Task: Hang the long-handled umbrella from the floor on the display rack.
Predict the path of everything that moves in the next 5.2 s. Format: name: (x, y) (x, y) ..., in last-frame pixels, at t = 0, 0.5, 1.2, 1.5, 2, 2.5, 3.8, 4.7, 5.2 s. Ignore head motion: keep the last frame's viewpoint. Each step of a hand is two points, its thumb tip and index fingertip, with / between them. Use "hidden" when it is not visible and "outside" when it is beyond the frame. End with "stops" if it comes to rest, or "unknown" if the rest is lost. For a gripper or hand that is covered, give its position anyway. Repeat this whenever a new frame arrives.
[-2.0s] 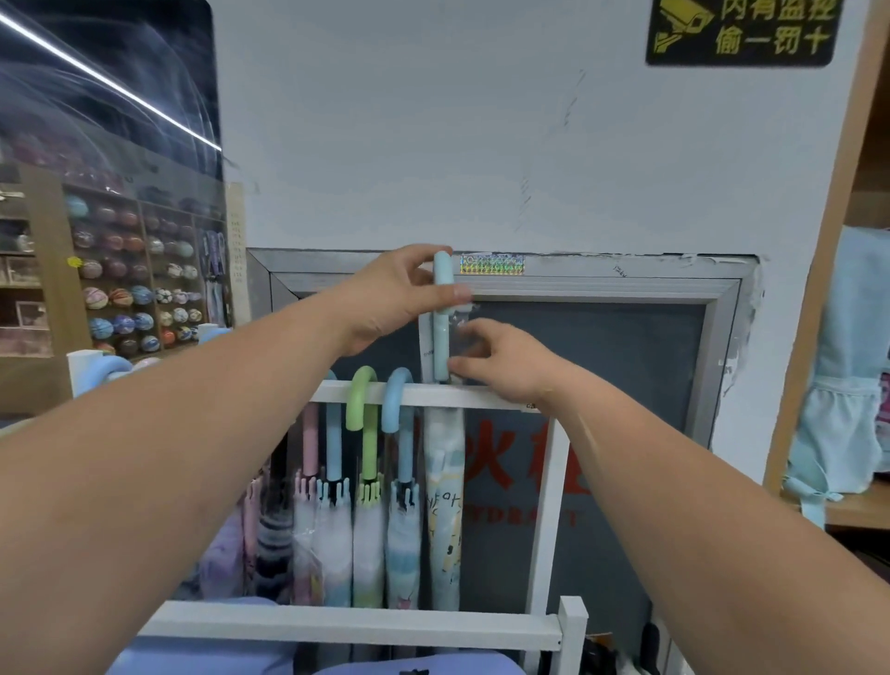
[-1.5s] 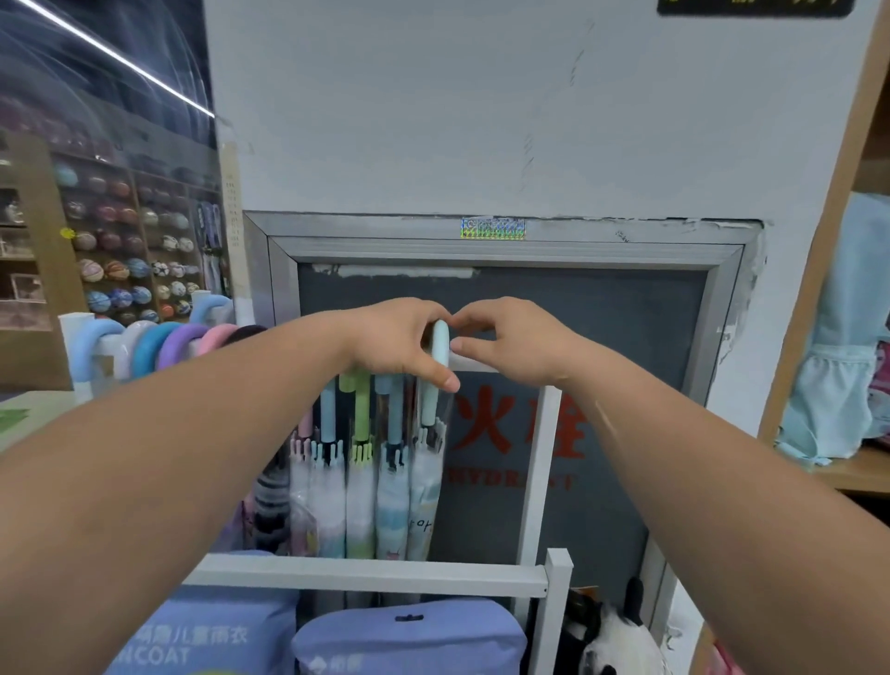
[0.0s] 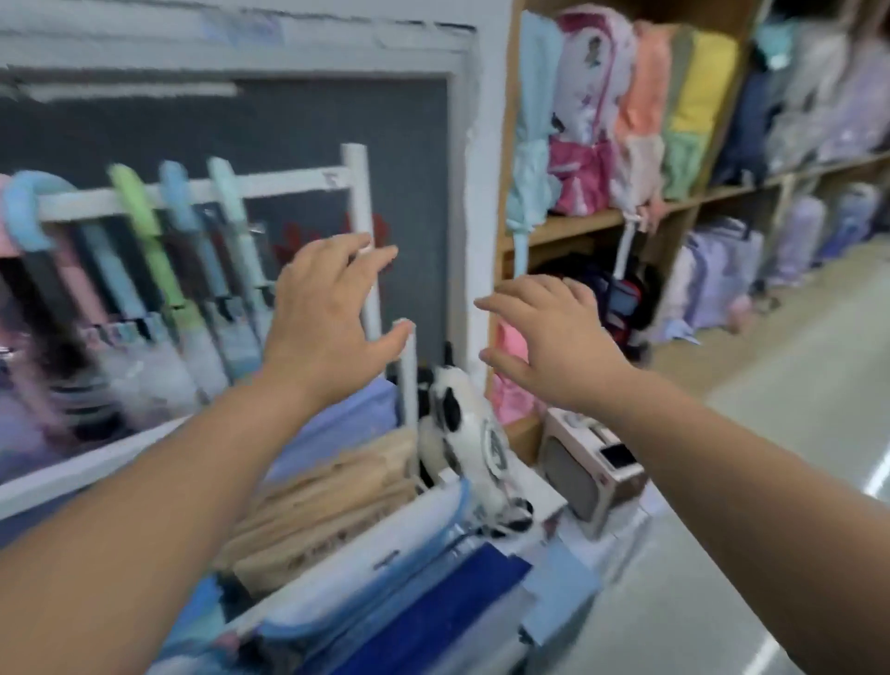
lavender long-handled umbrella: hidden outside outside outside outside outside (868, 581) (792, 439) (694, 336)
left hand: (407, 325)/(385, 257) (762, 510)/(738, 447) (770, 638)/(737, 596) (726, 673)/(701, 638) outside outside outside/(854, 519) (858, 432)/(809, 373) (782, 325)/(762, 236)
right hand: (484, 355)/(480, 308) (866, 550)/(853, 498) (862, 663)/(847, 632) outside/(775, 657) outside outside outside outside (808, 449)/(799, 376)

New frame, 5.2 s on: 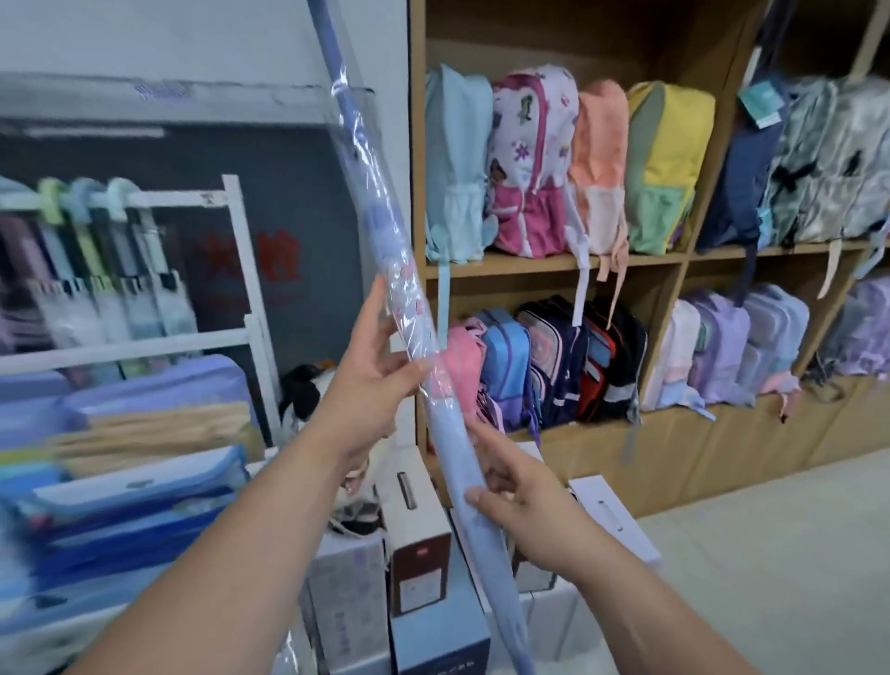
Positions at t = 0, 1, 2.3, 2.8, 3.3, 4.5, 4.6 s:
lavender long-handled umbrella: (428, 365) outside outside outside (95, 21) (114, 128) (115, 133)
left hand: (436, 358)/(391, 273) (258, 191)/(236, 100) (132, 71)/outside (140, 120)/(120, 65) (137, 95)/(102, 33) (95, 54)/outside (96, 59)/outside
right hand: (467, 485)/(462, 411) (260, 144)/(262, 62) (132, 33)/outside (152, 123)/(139, 52) (158, 169)/(151, 99) (137, 152)/(122, 85) (141, 152)/(122, 88)

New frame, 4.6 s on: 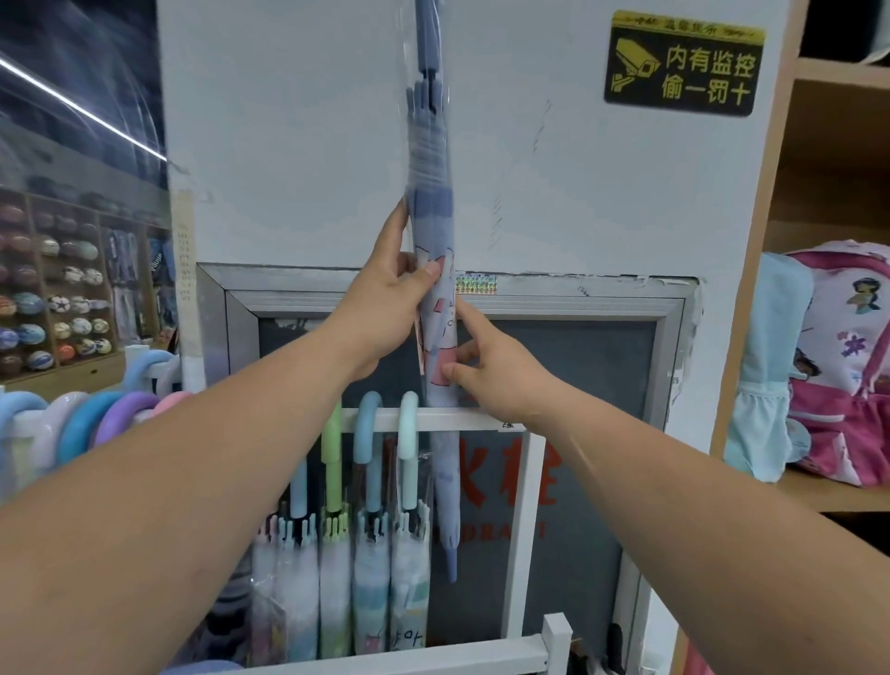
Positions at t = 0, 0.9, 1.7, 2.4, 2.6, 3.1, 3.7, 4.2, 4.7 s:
lavender long-handled umbrella: (439, 348) (447, 459) (451, 512) (448, 540) (439, 563) (436, 578) stops
left hand: (441, 260)/(415, 191) (450, 317)/(438, 255) (454, 260)/(422, 216) (456, 358)/(455, 320) (456, 412)/(447, 379) (465, 464)/(452, 423) (405, 466)/(403, 380) (532, 518)/(516, 420) outside
right hand: (444, 361)/(442, 287) (454, 356)/(471, 278) (446, 370)/(444, 326) (450, 389)/(461, 321) (477, 407)/(473, 366) (456, 416)/(448, 383) (427, 435)/(429, 386) (596, 507)/(604, 441) outside

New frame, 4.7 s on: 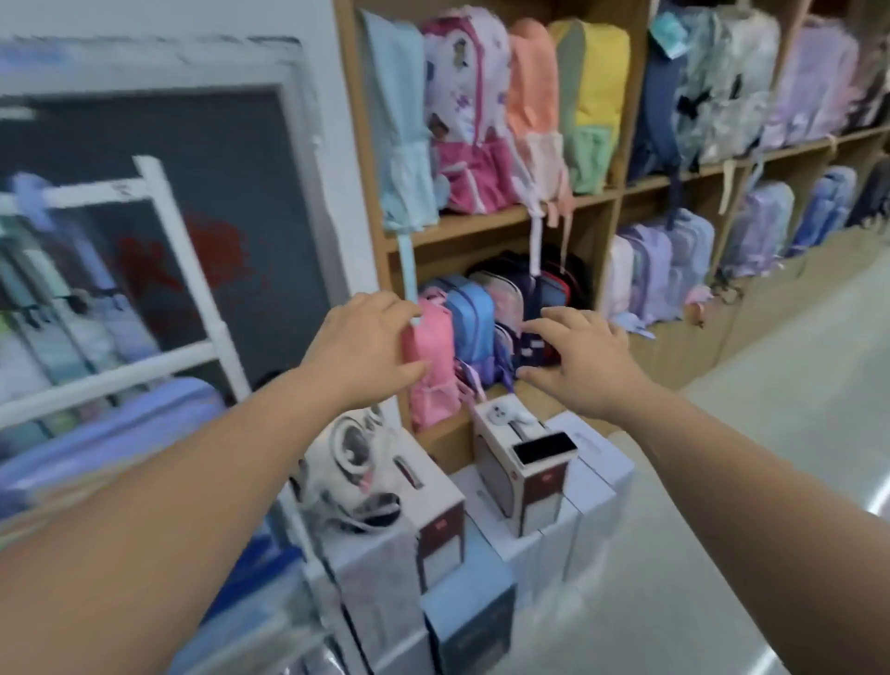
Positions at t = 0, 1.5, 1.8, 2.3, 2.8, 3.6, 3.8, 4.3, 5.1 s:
mint long-handled umbrella: hidden outside outside outside outside (744, 507) (692, 464) (545, 283) (290, 123)
left hand: (433, 366)/(422, 310) outside/(596, 670) outside outside outside (749, 515)/(735, 492) (708, 468)/(701, 447) (565, 331)/(539, 266) (334, 203)/(275, 132)
right hand: (515, 370)/(519, 322) outside outside outside outside (820, 556)/(815, 540) (759, 514)/(754, 494) (599, 366)/(600, 345) (406, 288)/(388, 249)

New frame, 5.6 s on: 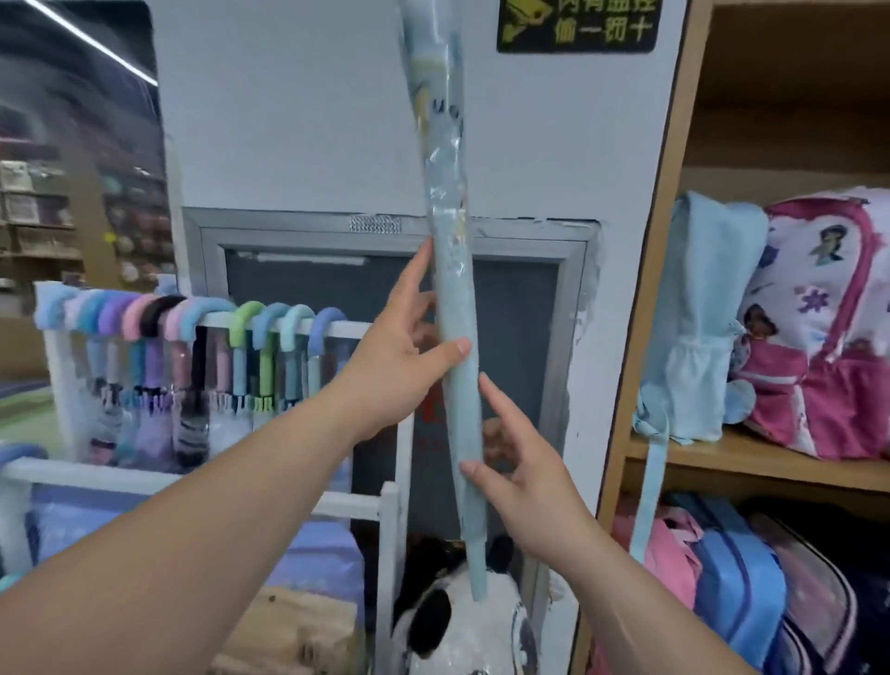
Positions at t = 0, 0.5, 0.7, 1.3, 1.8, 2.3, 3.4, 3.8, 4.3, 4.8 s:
mint long-handled umbrella: (446, 188) (370, 34) (350, 21) (356, 29) (352, 98) (362, 171) (385, 274) (378, 315) (368, 381) (359, 398)
left hand: (463, 340)/(431, 238) (367, 262)/(366, 179) (362, 215)/(357, 134) (358, 204)/(344, 127) (365, 210)/(344, 147) (376, 271)/(354, 194) (388, 284)/(378, 214) (377, 249)/(375, 203) (377, 299)/(384, 251) (366, 254)/(382, 219)
right hand: (461, 456)/(478, 371) (364, 273)/(390, 192) (362, 225)/(380, 144) (365, 221)/(377, 151) (374, 280)/(382, 206) (376, 232)/(392, 185) (384, 242)/(409, 179) (378, 295)/(401, 232) (387, 303)/(389, 289) (387, 316)/(388, 316)

